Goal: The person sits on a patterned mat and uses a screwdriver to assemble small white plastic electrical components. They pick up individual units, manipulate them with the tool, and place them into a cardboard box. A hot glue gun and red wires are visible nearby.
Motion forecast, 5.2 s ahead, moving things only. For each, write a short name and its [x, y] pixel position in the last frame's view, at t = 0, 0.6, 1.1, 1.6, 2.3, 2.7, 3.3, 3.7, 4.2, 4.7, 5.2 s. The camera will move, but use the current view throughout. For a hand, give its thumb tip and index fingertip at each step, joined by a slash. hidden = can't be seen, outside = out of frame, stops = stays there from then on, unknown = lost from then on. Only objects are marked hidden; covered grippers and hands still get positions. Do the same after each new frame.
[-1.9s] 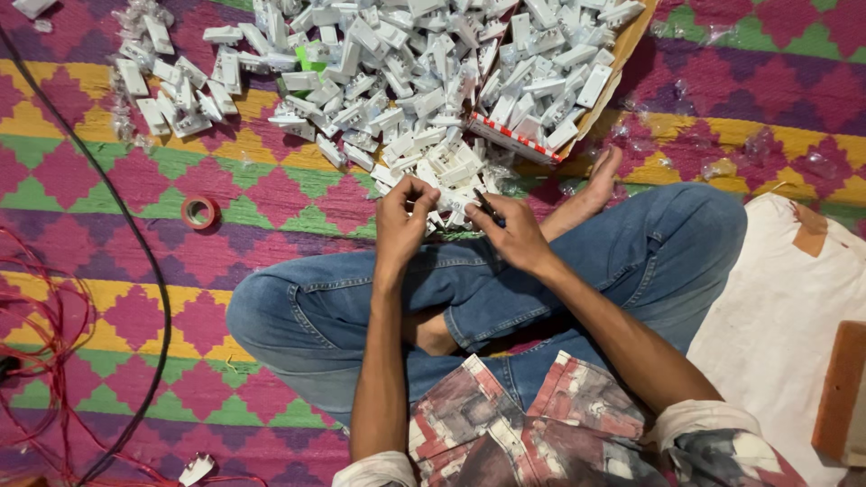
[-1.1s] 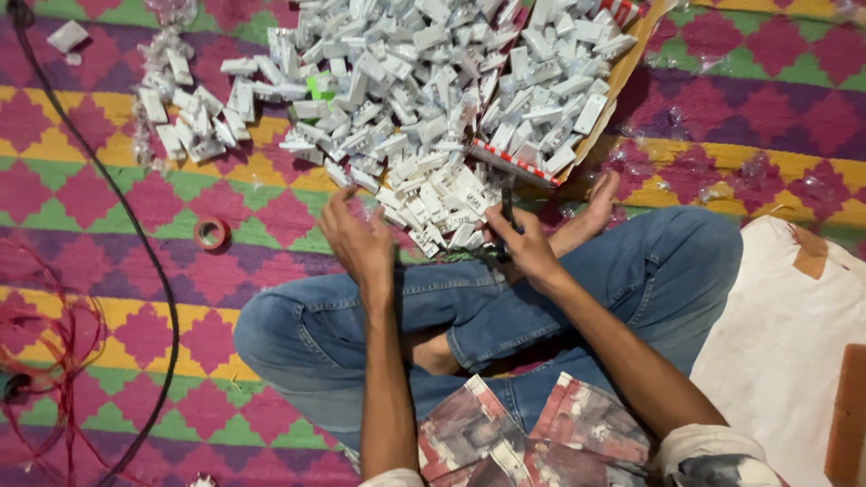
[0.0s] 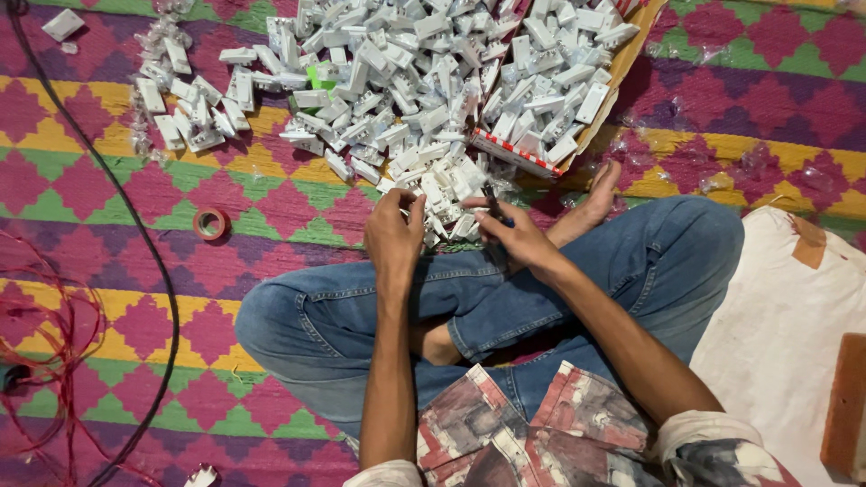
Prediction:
blue-handled pliers: [497, 212] [505, 227] [520, 216] [547, 216] [540, 221] [544, 221] [547, 211] [508, 209] [497, 209] [507, 211] [506, 197]
left hand: [421, 197]/[410, 198] [491, 234]/[483, 228] [406, 194]/[402, 200] [465, 217]/[464, 202] [535, 273]/[524, 237] [529, 256]/[516, 241] [462, 217]/[431, 186] [496, 237]/[494, 210] [485, 224]/[482, 224] [486, 230]/[484, 228] [475, 210]/[466, 197]
right hand: [478, 218]/[463, 207] [494, 204]/[480, 212] [520, 187]/[508, 201] [536, 204]/[531, 201] [540, 202]/[537, 194] [540, 202]/[538, 195] [539, 201]/[528, 196] [490, 227]/[481, 205] [487, 224]/[494, 193] [491, 224]/[478, 214] [491, 203]/[478, 192]

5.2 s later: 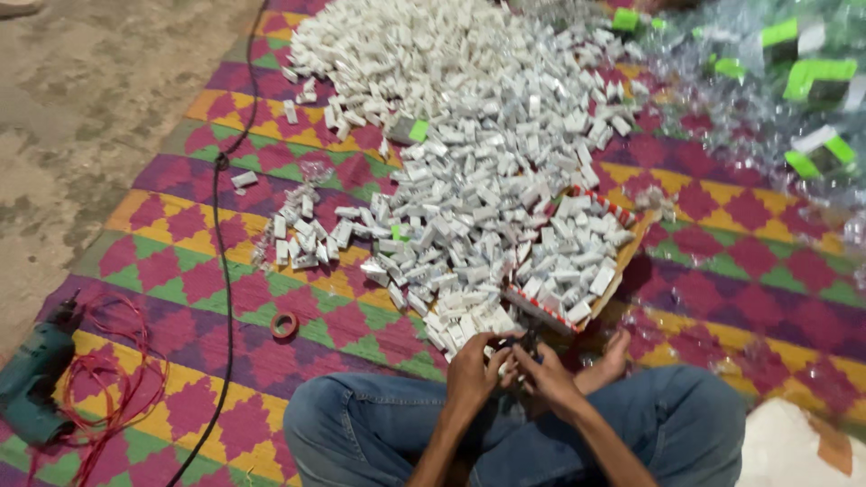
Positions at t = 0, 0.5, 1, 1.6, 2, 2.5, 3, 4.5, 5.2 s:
blue-handled pliers: [529, 346] [522, 339] [517, 324] [516, 337] [522, 334] [500, 337] [490, 325] hidden [515, 319]
white plastic switch: hidden hidden hidden hidden hidden [435, 309] [455, 305] [479, 324] [471, 326]
left hand: [503, 351]/[496, 340] [435, 313]/[435, 268] [416, 294]/[417, 281] [414, 318]/[416, 309] [410, 331]/[406, 323] [444, 316]/[434, 301] [456, 315]/[458, 296] [477, 332]/[477, 312] [468, 334]/[470, 317]
right hand: [516, 348]/[505, 340] [515, 350]/[512, 319] [510, 346]/[509, 312] [513, 353]/[512, 318] [518, 357]/[516, 315] [505, 357]/[488, 320] [511, 356]/[486, 312] [506, 342]/[508, 330] [492, 324]/[501, 313]

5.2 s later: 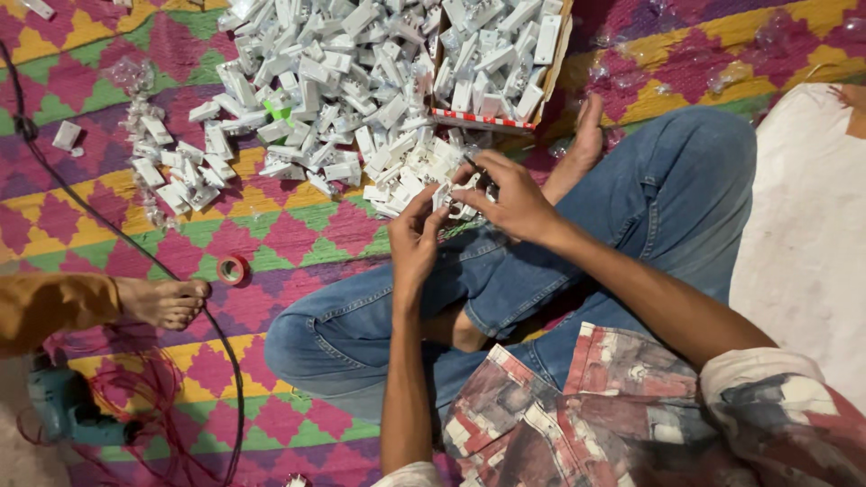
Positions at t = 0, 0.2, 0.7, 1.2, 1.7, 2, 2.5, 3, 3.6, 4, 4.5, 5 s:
blue-handled pliers: [483, 176] [478, 178] [469, 194] [498, 129] [523, 119] [474, 164] [474, 160] [467, 181] hidden hidden hidden [453, 210]
white plastic switch: [442, 198] [446, 196] [455, 201] [439, 199] [423, 197] [432, 195] [444, 193] [431, 197] [440, 188] [453, 180] [443, 183] [434, 206]
left hand: [443, 209]/[439, 186] [449, 210]/[441, 187] [453, 213]/[448, 191] [434, 220]/[428, 202] [433, 201]/[417, 184] [438, 204]/[432, 186] [436, 192]/[437, 188] [429, 182]/[422, 180] [426, 183]/[425, 184] [435, 182]/[436, 187] [427, 179]/[433, 178] [413, 189]/[429, 190]
right hand: [456, 197]/[463, 175] [454, 199]/[467, 180] [461, 211]/[470, 188] [491, 152]/[501, 124] [505, 114]/[515, 81] [456, 183]/[450, 157] [460, 175]/[459, 159] [463, 198]/[448, 164] [457, 213]/[446, 191] [461, 212]/[438, 199] [452, 223]/[438, 205] [440, 215]/[434, 201]

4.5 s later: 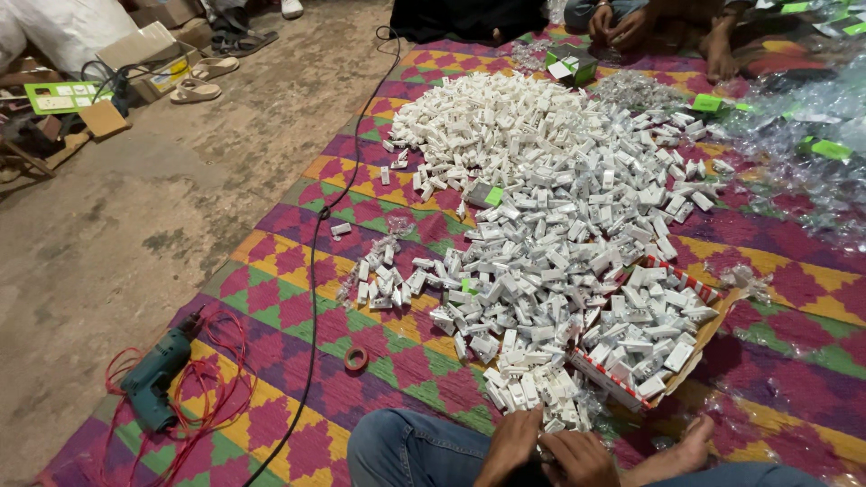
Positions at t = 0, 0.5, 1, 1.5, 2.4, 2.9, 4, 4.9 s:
blue-handled pliers: hidden [562, 446] [587, 432] [581, 433] [576, 431] [568, 429] [561, 438] [579, 436]
white plastic switch: [548, 427] [541, 436] [545, 433] [545, 419] [522, 415] [527, 414] [531, 423] [548, 425]
left hand: [539, 414]/[540, 419] [535, 409]/[540, 422] [531, 402]/[538, 424] [553, 419]/[546, 414] [531, 421]/[522, 405] [538, 421]/[528, 401] [525, 435]/[535, 407] [552, 438]/[549, 412]
right hand: [547, 461]/[546, 437] [548, 444]/[551, 428] [562, 429]/[564, 419] [551, 440]/[554, 425] [582, 461]/[574, 414] [592, 458]/[571, 402] [578, 457]/[566, 433] [561, 435]/[565, 419]

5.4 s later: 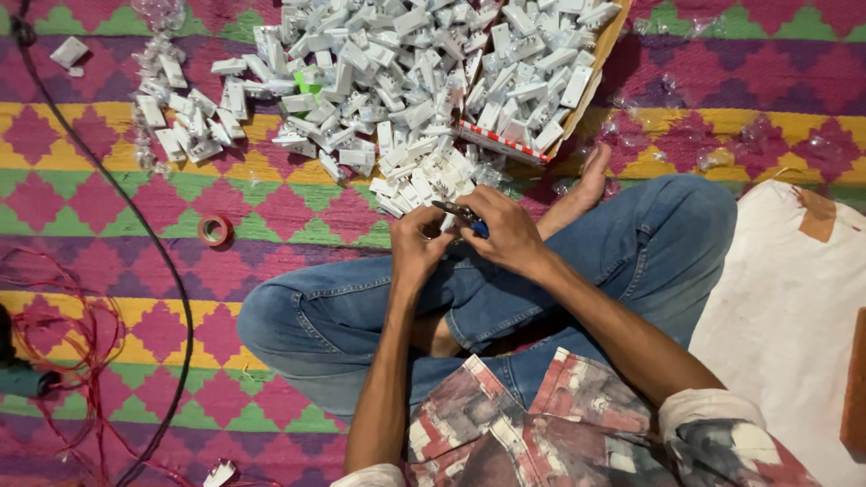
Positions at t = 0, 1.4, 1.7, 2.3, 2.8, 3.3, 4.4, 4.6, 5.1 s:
blue-handled pliers: [465, 218] [481, 204] [494, 191] [472, 180] [475, 196] [461, 211] [467, 216] [469, 212] [477, 212]
white plastic switch: [445, 225] [423, 213] [419, 214] [423, 217] [427, 217] [428, 211] [445, 220] [447, 218] [442, 204]
left hand: [453, 232]/[444, 216] [433, 216]/[419, 202] [429, 219]/[416, 203] [422, 220]/[424, 198] [418, 228]/[428, 210] [423, 219]/[426, 199] [443, 223]/[443, 210] [441, 223]/[445, 212] [436, 215]/[430, 193]
right hand: [463, 227]/[459, 203] [488, 226]/[463, 192] [505, 216]/[467, 176] [493, 216]/[456, 176] [487, 211]/[464, 193] [485, 231]/[464, 204] [461, 223]/[461, 206] [460, 219]/[460, 208] [468, 216]/[467, 193]

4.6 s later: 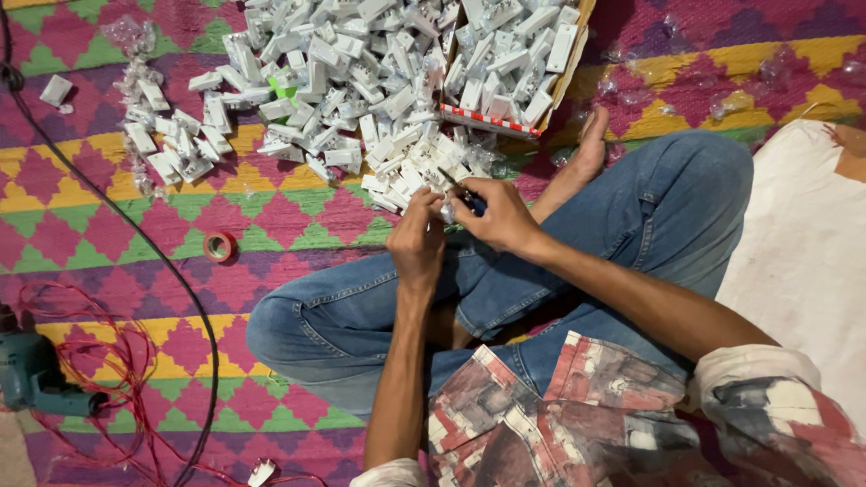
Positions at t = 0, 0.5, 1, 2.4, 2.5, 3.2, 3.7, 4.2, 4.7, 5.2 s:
blue-handled pliers: [465, 196] [471, 196] [465, 197] [487, 183] [470, 203] [446, 207] [502, 160] [459, 201] [454, 211] [475, 185]
white plastic switch: [441, 206] [437, 191] [430, 195] [420, 200] [423, 203] [417, 207] [408, 203] [424, 204] [426, 206] [432, 206]
left hand: [436, 211]/[437, 199] [434, 203]/[426, 181] [441, 202]/[434, 182] [421, 203]/[423, 187] [429, 203]/[424, 190] [429, 211]/[419, 197] [407, 200]/[406, 188] [418, 200]/[422, 193] [406, 202]/[423, 193] [428, 206]/[431, 196]
right hand: [456, 205]/[457, 193] [462, 201]/[458, 177] [456, 204]/[449, 189] [457, 195]/[458, 176] [447, 220]/[452, 190] [452, 222]/[448, 199] [489, 166]/[495, 148] [447, 213]/[446, 188] [464, 215]/[442, 199] [450, 204]/[461, 178]

